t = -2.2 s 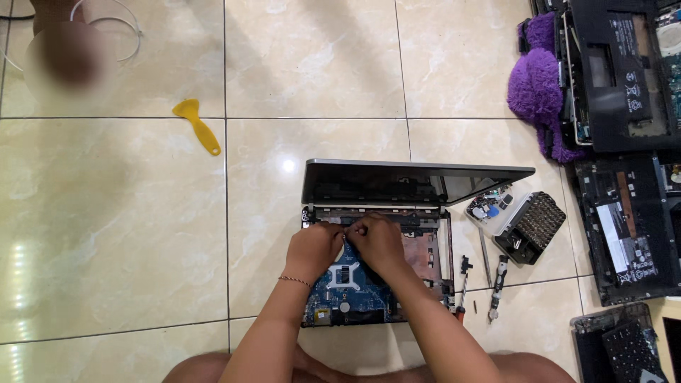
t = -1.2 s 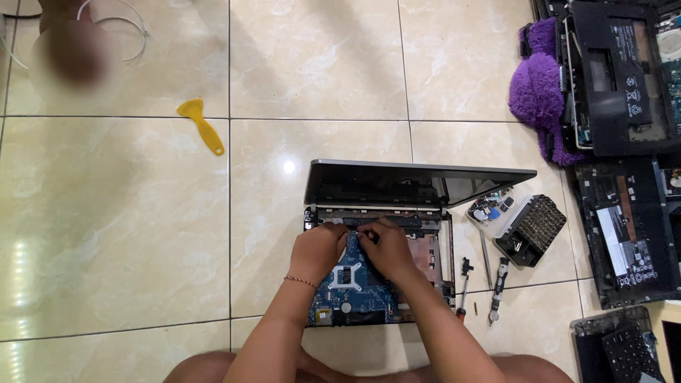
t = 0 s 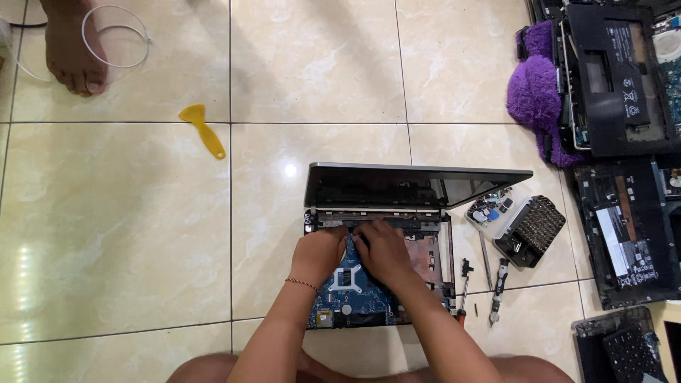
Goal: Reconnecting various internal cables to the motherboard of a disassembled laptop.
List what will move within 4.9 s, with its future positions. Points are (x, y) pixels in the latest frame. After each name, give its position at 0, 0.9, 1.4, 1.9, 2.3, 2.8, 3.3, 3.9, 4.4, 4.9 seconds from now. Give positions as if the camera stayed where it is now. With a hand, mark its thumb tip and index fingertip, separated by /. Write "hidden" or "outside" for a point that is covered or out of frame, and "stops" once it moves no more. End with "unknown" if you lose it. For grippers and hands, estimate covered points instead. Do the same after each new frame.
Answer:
left hand: (340, 238)/(349, 231) (338, 239)/(341, 233) (308, 228)/(313, 223) (323, 235)/(323, 232) (324, 242)/(326, 236) (327, 240)/(326, 241) (328, 241)/(328, 234) (323, 239)/(326, 233) (333, 241)/(330, 232) (333, 238)/(330, 227)
right hand: (357, 240)/(355, 236) (371, 239)/(374, 235) (369, 245)/(371, 234) (380, 238)/(382, 233) (375, 242)/(377, 234) (374, 240)/(379, 231) (376, 234)/(378, 231) (377, 236)/(377, 233) (374, 234)/(371, 231) (391, 239)/(387, 233)

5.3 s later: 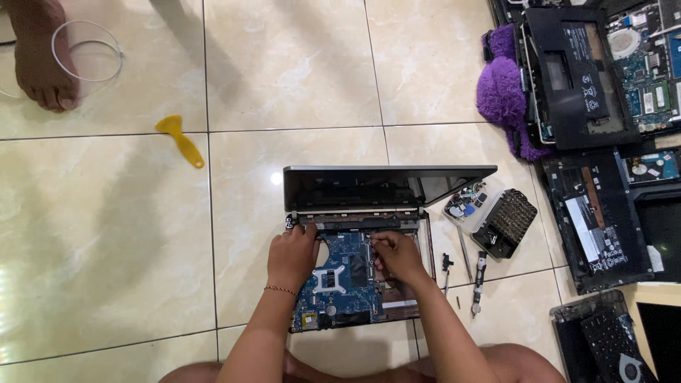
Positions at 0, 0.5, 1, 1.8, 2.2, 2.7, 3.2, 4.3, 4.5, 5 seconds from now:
left hand: (315, 241)/(313, 232) (313, 242)/(311, 234) (339, 254)/(329, 249) (342, 265)/(335, 259) (336, 265)/(334, 258) (333, 268)/(333, 260) stops

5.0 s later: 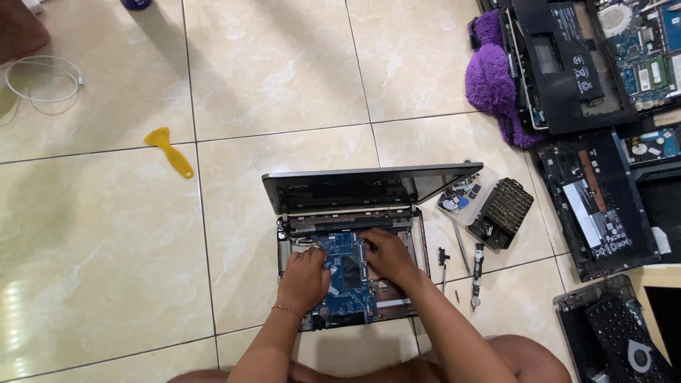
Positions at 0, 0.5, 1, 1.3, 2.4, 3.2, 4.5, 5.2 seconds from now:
blue laptop motherboard: (336, 281) (333, 281) (332, 280) (332, 281) (334, 281) (311, 281) stops
left hand: (325, 269)/(325, 262) (321, 267)/(323, 261) (322, 266)/(322, 261) (322, 265)/(322, 261) (332, 253)/(324, 237) (339, 278)/(333, 257) (352, 305)/(354, 275) (350, 298)/(355, 269)
right hand: (364, 250)/(356, 238) (362, 242)/(353, 236) (364, 247)/(356, 245) (364, 246)/(358, 245) (361, 245)/(361, 241) (368, 274)/(363, 266) stops

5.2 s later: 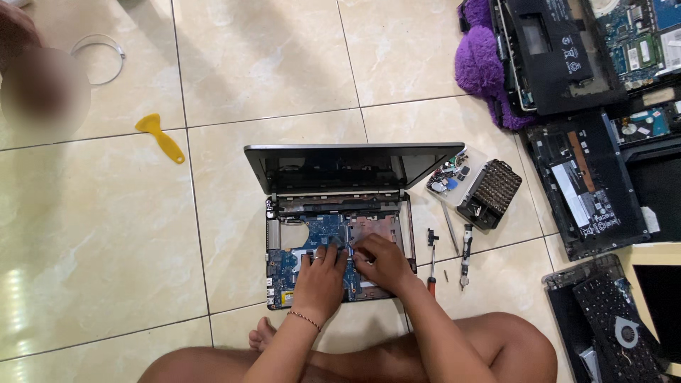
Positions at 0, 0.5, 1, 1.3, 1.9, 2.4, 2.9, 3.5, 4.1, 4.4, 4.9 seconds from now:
left hand: (341, 277)/(345, 250) (348, 252)/(347, 252) (351, 256)/(350, 252) (349, 257)/(349, 250) (343, 258)/(349, 254) stops

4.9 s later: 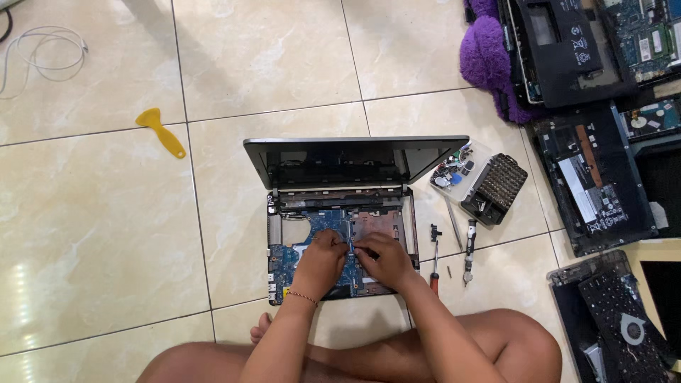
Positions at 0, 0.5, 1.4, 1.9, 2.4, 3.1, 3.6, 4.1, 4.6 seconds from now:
left hand: (341, 252)/(347, 249) (341, 253)/(347, 251) (341, 252)/(348, 250) (340, 252)/(349, 250) (336, 257)/(349, 247) (339, 257)/(348, 250) (342, 293)/(341, 285) (351, 284)/(355, 277) (347, 279)/(353, 275)
right hand: (357, 248)/(353, 246) (359, 244)/(355, 242) (359, 248)/(354, 245) (358, 248)/(353, 247) (356, 249)/(351, 238) (378, 241)/(374, 232) (363, 283)/(360, 271) (430, 279)/(426, 264) (447, 245)/(446, 240)

